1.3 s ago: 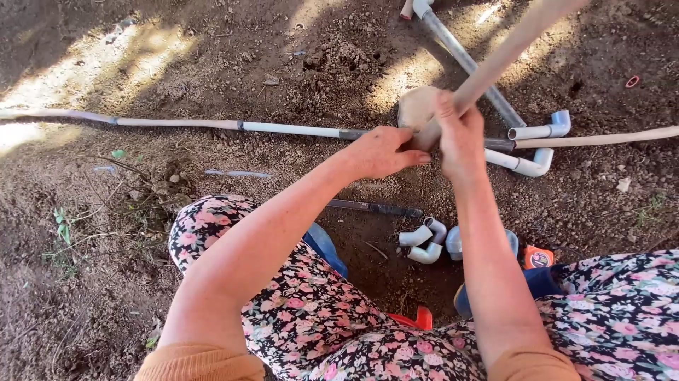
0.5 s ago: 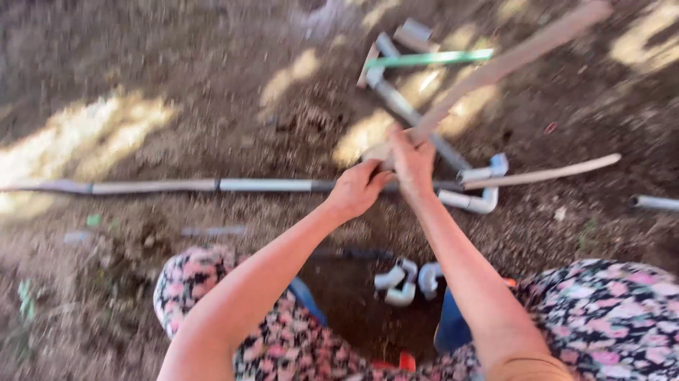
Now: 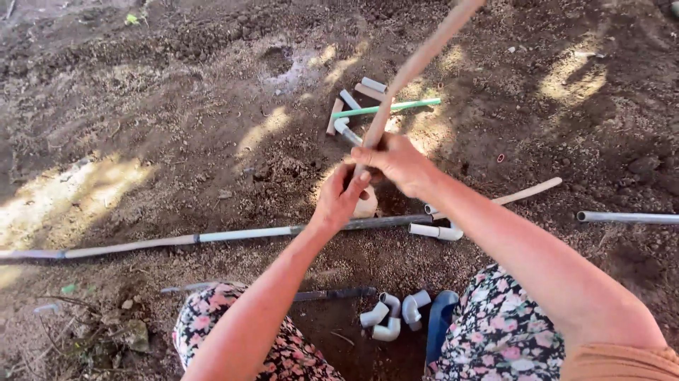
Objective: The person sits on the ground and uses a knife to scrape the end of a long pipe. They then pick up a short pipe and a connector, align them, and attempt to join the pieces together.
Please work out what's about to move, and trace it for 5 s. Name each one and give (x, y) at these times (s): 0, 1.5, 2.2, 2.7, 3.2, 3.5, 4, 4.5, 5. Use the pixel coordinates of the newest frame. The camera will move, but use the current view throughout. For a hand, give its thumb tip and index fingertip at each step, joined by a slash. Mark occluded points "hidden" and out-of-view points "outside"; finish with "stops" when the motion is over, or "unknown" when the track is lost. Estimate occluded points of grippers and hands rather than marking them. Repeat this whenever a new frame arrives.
kinked tan pipe: (377, 127) (393, 138) (356, 128) (352, 131) (358, 139) (360, 148) (358, 147) (354, 158) (354, 166)
left hand: (367, 174)/(367, 172) (372, 183)/(370, 185) (347, 166)/(341, 161) (349, 170)/(334, 156) (356, 172)/(341, 162) (358, 173)/(348, 174) (356, 169)/(355, 171) (359, 176)/(350, 170) (362, 182)/(354, 177)
right hand: (348, 151)/(359, 154) (361, 172)/(366, 166) (349, 130)/(354, 126) (341, 149)/(336, 133) (350, 157)/(345, 144) (348, 157)/(350, 149) (357, 132)/(360, 126) (345, 162)/(346, 158) (347, 166)/(352, 165)

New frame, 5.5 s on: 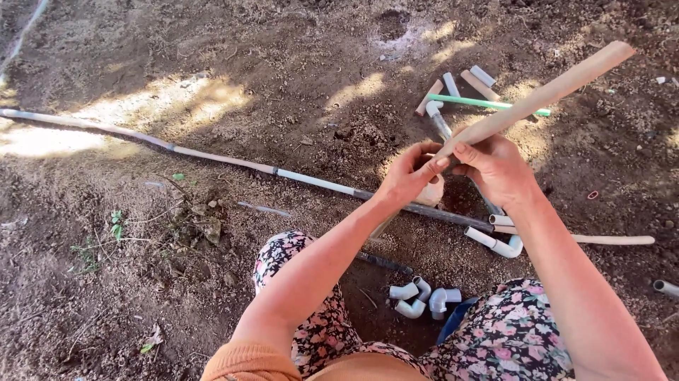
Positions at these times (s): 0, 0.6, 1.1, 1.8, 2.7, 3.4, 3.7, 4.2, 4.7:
kinked tan pipe: (446, 151) (444, 161) (444, 158) (439, 165) (434, 169) (432, 170) (428, 175) (430, 167) (429, 176)
left hand: (446, 161)/(441, 148) (447, 169)/(442, 165) (445, 167)/(448, 161) (458, 178)/(446, 136) (456, 179)/(448, 149) (450, 177)/(442, 156) (450, 178)/(440, 162) (447, 177)/(441, 155) (445, 179)/(442, 154)
right hand: (450, 142)/(452, 137) (451, 153)/(452, 149) (474, 144)/(470, 133) (443, 165)/(438, 148) (433, 169)/(434, 164) (445, 159)/(449, 151) (441, 164)/(446, 159) (448, 156)/(455, 139) (430, 170)/(440, 158)

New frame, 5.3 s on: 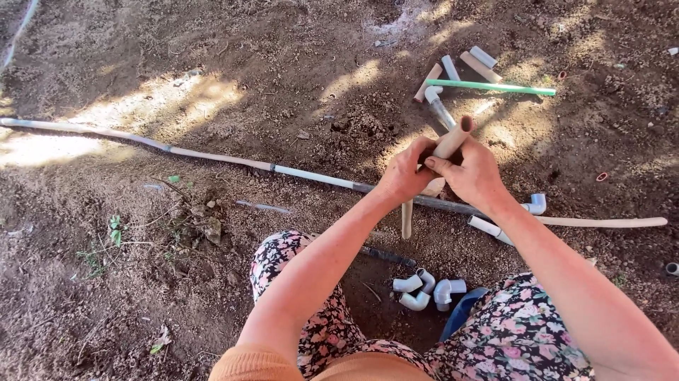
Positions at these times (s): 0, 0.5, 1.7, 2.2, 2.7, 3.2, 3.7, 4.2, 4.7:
kinked tan pipe: (426, 169) (427, 171) (399, 167) (403, 174) (400, 178) (414, 168) (423, 169) (477, 174) (481, 205)
left hand: (438, 168)/(436, 148) (448, 165)/(439, 138) (385, 102)/(389, 98) (325, 98)/(351, 102) (312, 87)/(346, 100) (399, 116)/(413, 126) (416, 128)/(411, 133) (390, 210)/(386, 189) (382, 229)/(378, 197)
right hand: (424, 161)/(435, 147) (432, 153)/(441, 138) (404, 173)/(421, 139) (384, 184)/(407, 162) (393, 187)/(401, 178) (411, 177)/(410, 166) (415, 175)/(428, 175) (457, 185)/(475, 177) (455, 221)/(467, 208)

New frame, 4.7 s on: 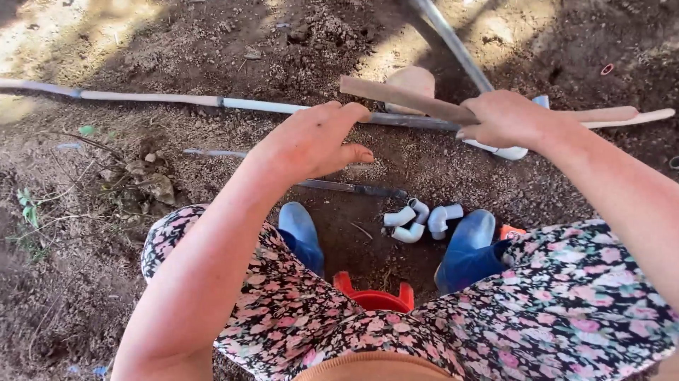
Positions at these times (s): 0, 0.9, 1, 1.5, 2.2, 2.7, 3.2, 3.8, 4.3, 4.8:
kinked tan pipe: (488, 116) (502, 175) (480, 170) (452, 173) stops
slightly curved tan pipe: (599, 124) (599, 124) (599, 124) (602, 118) (591, 122) (548, 96) (540, 74) outside (322, 86) (409, 36)
left hand: (373, 159)/(363, 118) (399, 179)/(397, 138) (398, 177)/(394, 140) (384, 174)/(379, 144) (381, 178)/(376, 146) (388, 207)/(373, 182) (393, 159)/(391, 124) (415, 80)/(416, 42) (438, 77)/(427, 74) (452, 29)/(453, 23)
right hand: (456, 141)/(469, 123) (481, 184)/(485, 178) (457, 178)/(462, 172) (531, 118)/(545, 126) (508, 125)/(520, 138) (542, 102)/(551, 103) outside (472, 35)/(485, 6) (471, 57)/(462, 43) outside

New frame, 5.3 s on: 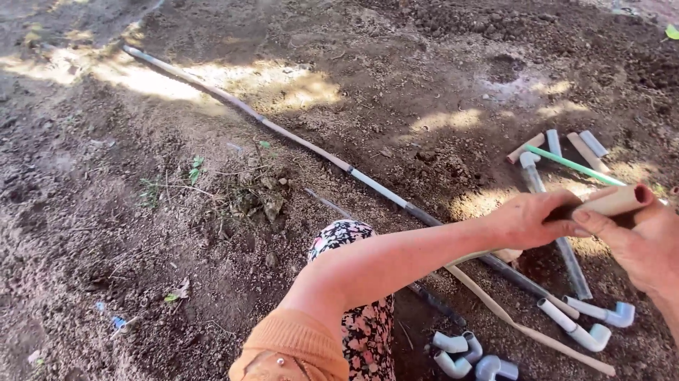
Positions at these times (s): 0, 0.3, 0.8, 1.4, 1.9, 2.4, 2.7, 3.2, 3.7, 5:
slightly curved tan pipe: (562, 215) (577, 216) (575, 218) (579, 218) (574, 225) (580, 221) (582, 225) (569, 224) (588, 220) (613, 216)
left hand: (585, 229)/(581, 214) (592, 231)/(584, 216) (584, 242)/(584, 218) (587, 234)/(579, 221) (562, 247)/(565, 234) (575, 242)/(574, 223) (576, 246)/(575, 229) (563, 250)/(557, 229) (560, 249)/(558, 227) (566, 259)/(558, 233)
right hand: (579, 218)/(581, 204) (585, 212)/(593, 202) (610, 202)/(614, 202) (581, 220)/(587, 206) (597, 219)/(608, 214) (581, 226)/(591, 217) (579, 229)/(590, 225) (557, 229)/(570, 217) (586, 219)/(596, 214) (556, 234)/(564, 221)

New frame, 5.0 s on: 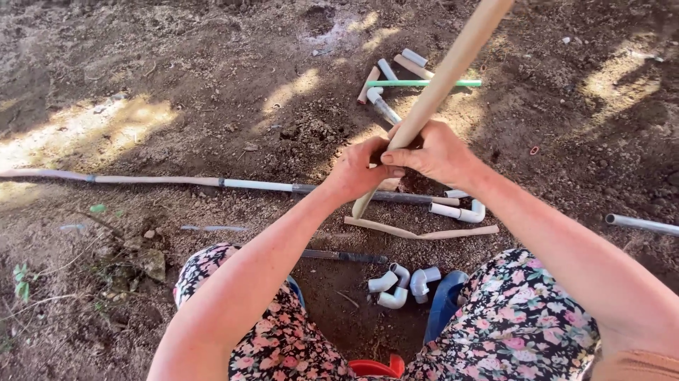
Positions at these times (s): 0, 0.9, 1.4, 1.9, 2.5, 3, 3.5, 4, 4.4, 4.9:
slightly curved tan pipe: (414, 122) (423, 117) (424, 126) (428, 119) (427, 124) (431, 117) (433, 116) (436, 113) (432, 116) (430, 112)
left hand: (404, 173)/(393, 153) (409, 178)/(400, 162) (414, 173)/(405, 155) (409, 183)/(406, 174) (415, 172)/(406, 152) (413, 180)/(410, 171) (422, 171)/(411, 158) (417, 182)/(416, 175) (416, 173)/(414, 169) (416, 175)/(416, 176)
right hand: (377, 161)/(383, 145) (379, 160)/(385, 125) (381, 158)/(377, 141) (386, 150)/(383, 134) (380, 160)/(379, 142) (389, 146)/(387, 130) (383, 158)/(380, 143) (395, 132)/(389, 128) (383, 159)/(381, 152) (388, 150)/(389, 145)

